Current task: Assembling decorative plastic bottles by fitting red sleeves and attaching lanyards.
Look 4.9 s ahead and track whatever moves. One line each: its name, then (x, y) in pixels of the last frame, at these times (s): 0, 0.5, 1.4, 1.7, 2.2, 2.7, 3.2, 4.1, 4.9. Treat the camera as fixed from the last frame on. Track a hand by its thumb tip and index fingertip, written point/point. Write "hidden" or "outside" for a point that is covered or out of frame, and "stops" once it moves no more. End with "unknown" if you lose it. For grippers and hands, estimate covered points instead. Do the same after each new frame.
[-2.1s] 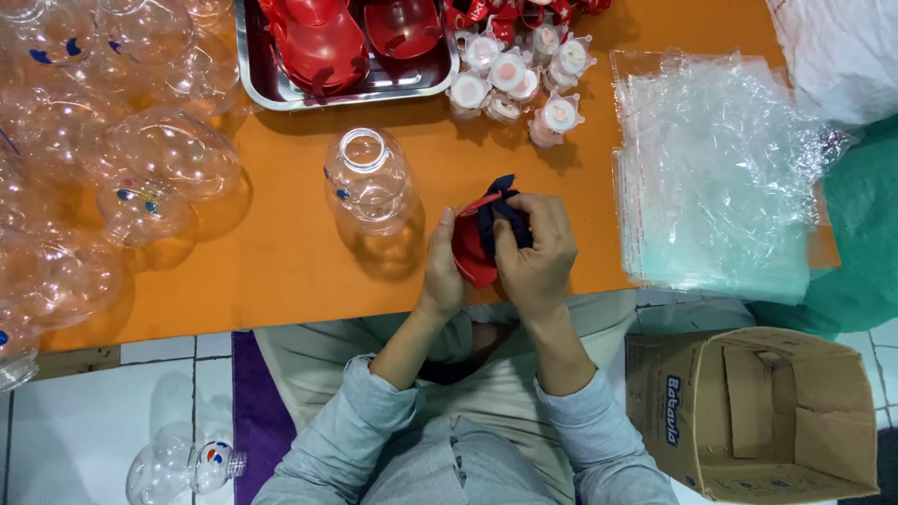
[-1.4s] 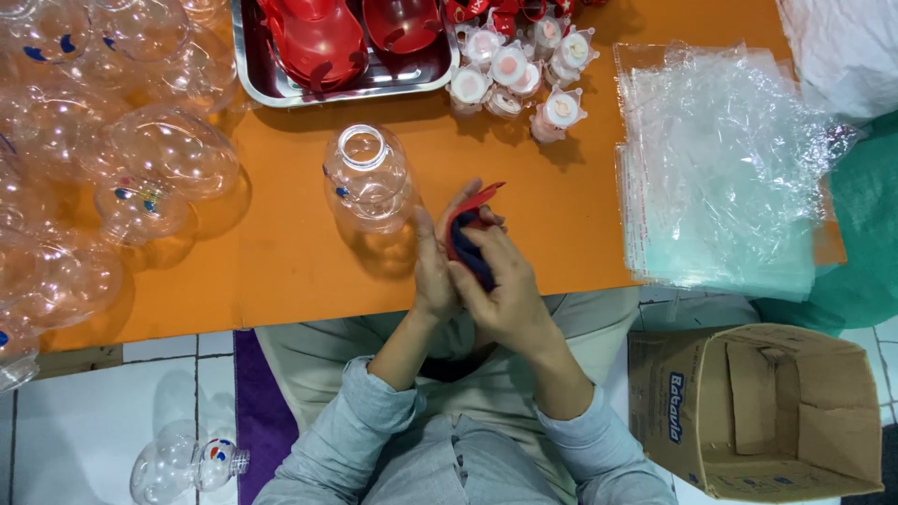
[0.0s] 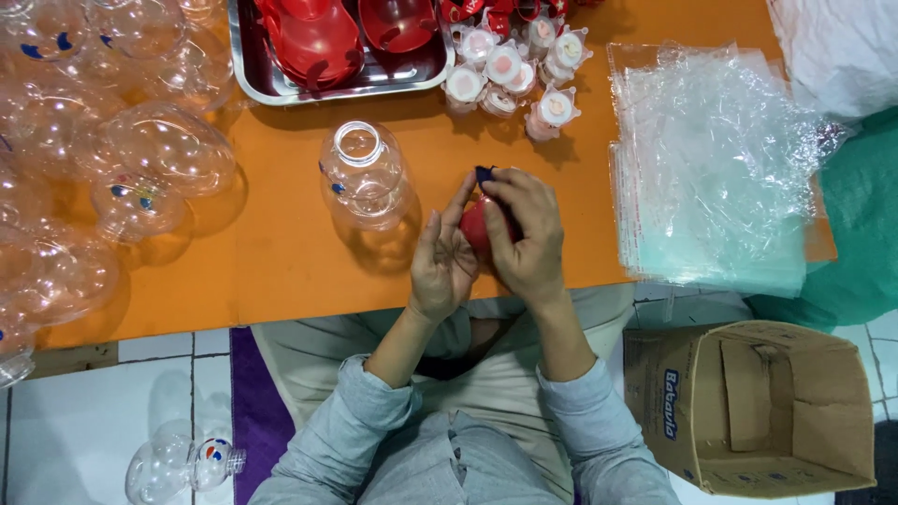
red plastic sleeve: (478, 226) (506, 202) (508, 242) (501, 239) (491, 237) (499, 270) (520, 266) (486, 219) (500, 204)
navy blue cloth: (494, 196) (485, 215) (562, 241) (549, 231) (512, 209) (502, 223) (556, 191) (513, 204) (478, 229)
left hand: (432, 223)/(463, 189) (415, 220)/(468, 175) (494, 235)/(465, 195) (469, 223)/(497, 229) (469, 227)/(500, 248) (469, 233)/(491, 272) (496, 227)/(504, 267) (475, 213)/(494, 233) (464, 204)/(474, 217)
right hand: (487, 207)/(485, 184) (468, 260)/(460, 220) (559, 211)/(540, 215) (545, 207)/(532, 204) (511, 225)/(509, 194) (470, 208)/(486, 232) (569, 149)/(545, 181) (496, 236)/(498, 212) (471, 264)/(468, 220)

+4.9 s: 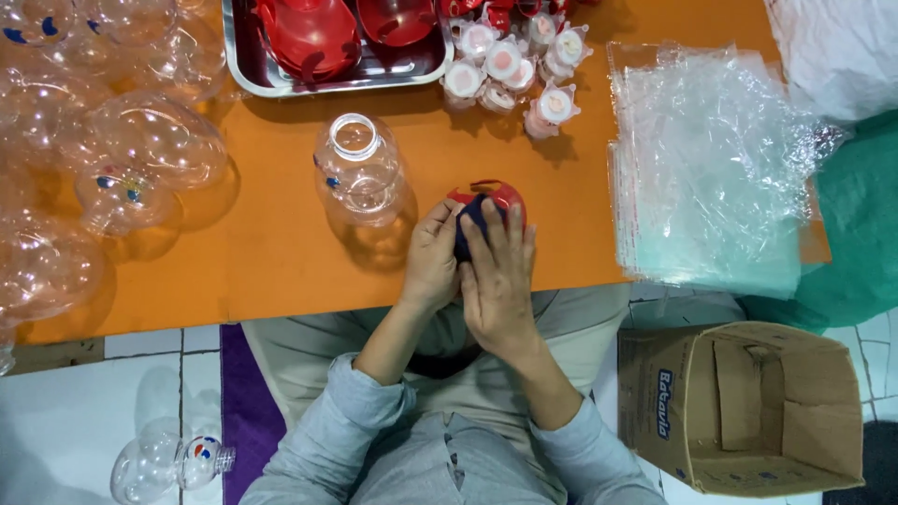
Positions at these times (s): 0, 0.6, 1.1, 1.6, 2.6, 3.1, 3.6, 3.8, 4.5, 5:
red plastic sleeve: (495, 201) (502, 205) (493, 233) (497, 252) (466, 236) (460, 234) (458, 234) (450, 237) (508, 226) (488, 209)
navy blue cloth: (473, 226) (474, 231) (536, 228) (530, 272) (475, 247) (464, 256) (462, 255) (461, 244) (565, 236) (529, 188)
left hand: (459, 200)/(469, 213) (454, 205)/(465, 211) (456, 212)/(474, 209) (468, 230)/(467, 203) (445, 222)/(479, 212) (436, 222)/(479, 211) (433, 223)/(473, 213) (425, 221)/(465, 211) (475, 206)/(484, 186) (487, 208)/(485, 199)
right hand: (465, 261)/(463, 216) (460, 264)/(461, 220) (549, 220)/(519, 213) (549, 251)/(499, 244) (474, 246)/(471, 226) (457, 252)/(458, 230) (458, 251)/(451, 232) (463, 250)/(460, 229) (539, 220)/(536, 219) (527, 213)/(528, 172)

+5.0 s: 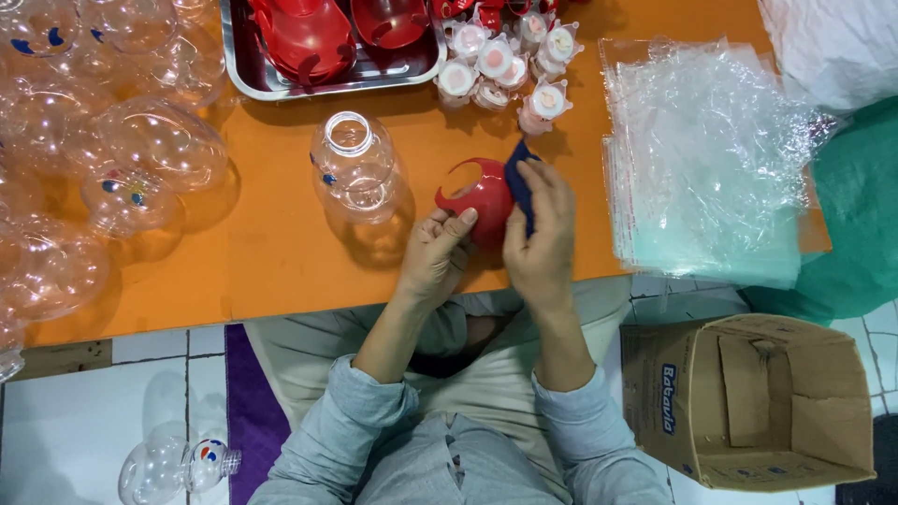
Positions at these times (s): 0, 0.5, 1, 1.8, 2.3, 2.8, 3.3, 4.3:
red plastic sleeve: (481, 202) (482, 216) (494, 180) (464, 223) (498, 234) (483, 202) (488, 202) (519, 183)
navy blue cloth: (521, 180) (503, 171) (465, 193) (466, 171) (571, 152) (535, 166) (505, 152) (505, 152)
clear plastic bottle with printed face: (355, 166) (355, 166) (355, 166) (355, 166) (355, 166) (355, 166) (355, 166) (375, 174)
left hand: (480, 200)/(478, 193) (470, 216)/(490, 213) (441, 210)/(474, 207) (452, 217)/(478, 217) (463, 219)/(489, 232) (461, 216)/(479, 215) (473, 238)/(482, 232) (412, 208)/(310, 155)
right hand: (520, 204)/(519, 164) (525, 183)/(502, 156) (459, 230)/(445, 191) (471, 218)/(455, 191) (610, 163)/(598, 141) (533, 196)/(534, 170) (474, 213)/(508, 158) (514, 182)/(541, 129)

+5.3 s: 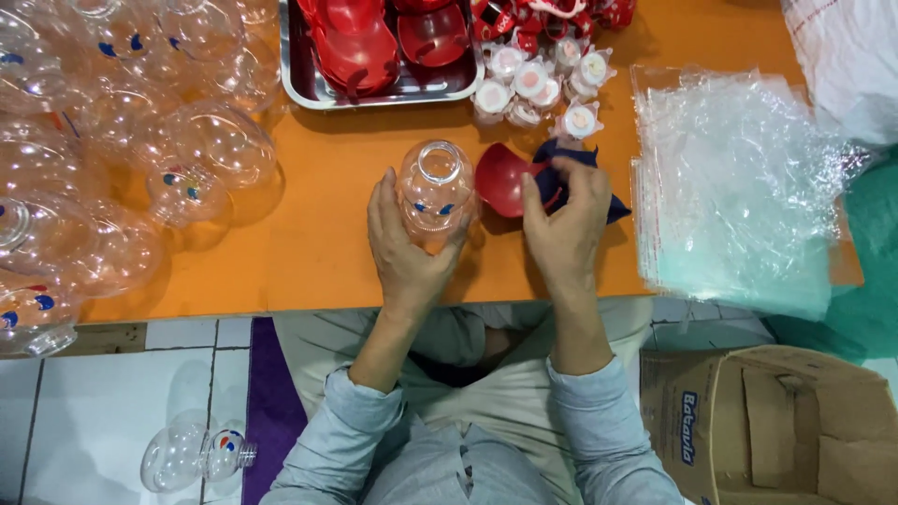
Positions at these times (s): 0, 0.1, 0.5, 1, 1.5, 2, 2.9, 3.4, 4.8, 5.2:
red plastic sleeve: (504, 180) (505, 179) (508, 191) (514, 212) (557, 278) (594, 187) (431, 187) (450, 195) (431, 229) (431, 230)
navy blue cloth: (578, 177) (578, 175) (582, 180) (571, 161) (552, 209) (532, 208) stops
clear plastic bottle with printed face: (435, 189) (436, 190) (437, 190) (435, 193) (433, 195) (433, 195) (428, 244) (409, 241) (399, 248) (393, 250)
left hand: (470, 221)/(390, 170) (470, 221)/(392, 171) (471, 223)/(393, 171) (469, 224)/(391, 172) (468, 226)/(392, 174) (468, 228)/(390, 174) (455, 298)/(412, 180) (435, 285)/(376, 173) (429, 281)/(400, 217) (423, 312)/(393, 218)
right hand: (522, 179)/(551, 164) (511, 188)/(542, 176) (532, 203)/(545, 171) (549, 175)/(544, 163) (566, 223)/(553, 236) (663, 165)/(630, 185) (469, 197)/(433, 178) (476, 202)/(436, 188) (430, 238)/(428, 202) (428, 233)/(430, 215)

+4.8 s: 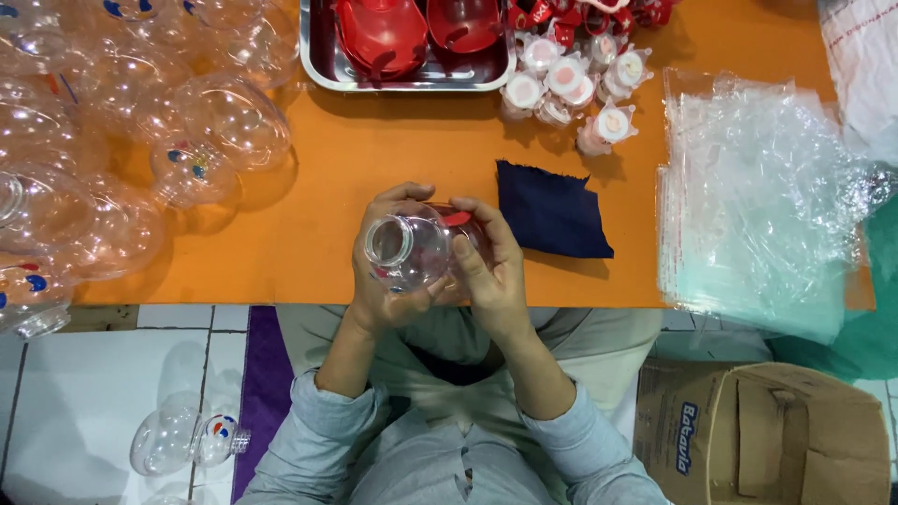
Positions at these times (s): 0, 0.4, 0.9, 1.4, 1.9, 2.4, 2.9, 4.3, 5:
red plastic sleeve: (457, 229) (458, 230) (451, 226) (444, 230) (438, 234) (433, 225) (454, 213) (449, 209) (448, 200)
clear plastic bottle with printed face: (425, 248) (420, 249) (421, 251) (411, 255) (409, 253) (408, 231) (461, 203) (450, 204) (449, 189)
left hand: (454, 284)/(426, 213) (446, 318)/(418, 214) (444, 300)/(419, 222) (434, 306)/(403, 225) (428, 302)/(420, 216) (382, 246)/(386, 197) (471, 259)/(417, 153) (471, 260)/(438, 164) (473, 250)/(411, 173)
right hand: (457, 238)/(455, 199) (455, 233)/(457, 214) (457, 242)/(466, 231) (445, 257)/(457, 243) (440, 267)/(452, 256) (422, 282)/(478, 202) (472, 233)/(494, 185) (463, 238)/(502, 192) (492, 227)/(491, 217)

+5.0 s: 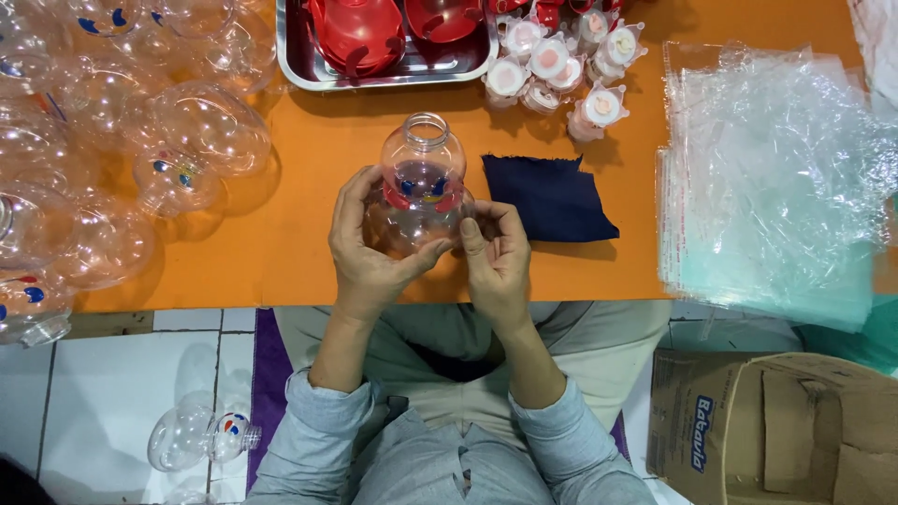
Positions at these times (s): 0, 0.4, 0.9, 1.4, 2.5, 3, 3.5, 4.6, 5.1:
red plastic sleeve: (421, 194) (426, 190) (438, 176) stops
clear plastic bottle with printed face: (422, 182) (426, 180) (436, 179) stops
red lanyard with white ring: hidden hidden hidden hidden hidden outside outside outside (595, 53)
left hand: (447, 244)/(378, 168) (457, 242)/(389, 168) (455, 237)/(388, 155) (454, 240)/(389, 154) (387, 113)/(390, 65) outside outside outside (548, 23)/(540, 46)
right hand: (468, 220)/(468, 209) (468, 220)/(476, 189) (466, 225)/(494, 179) (458, 229)/(493, 178) (549, 100)/(549, 79) outside outside outside (713, 26)/(687, 65)

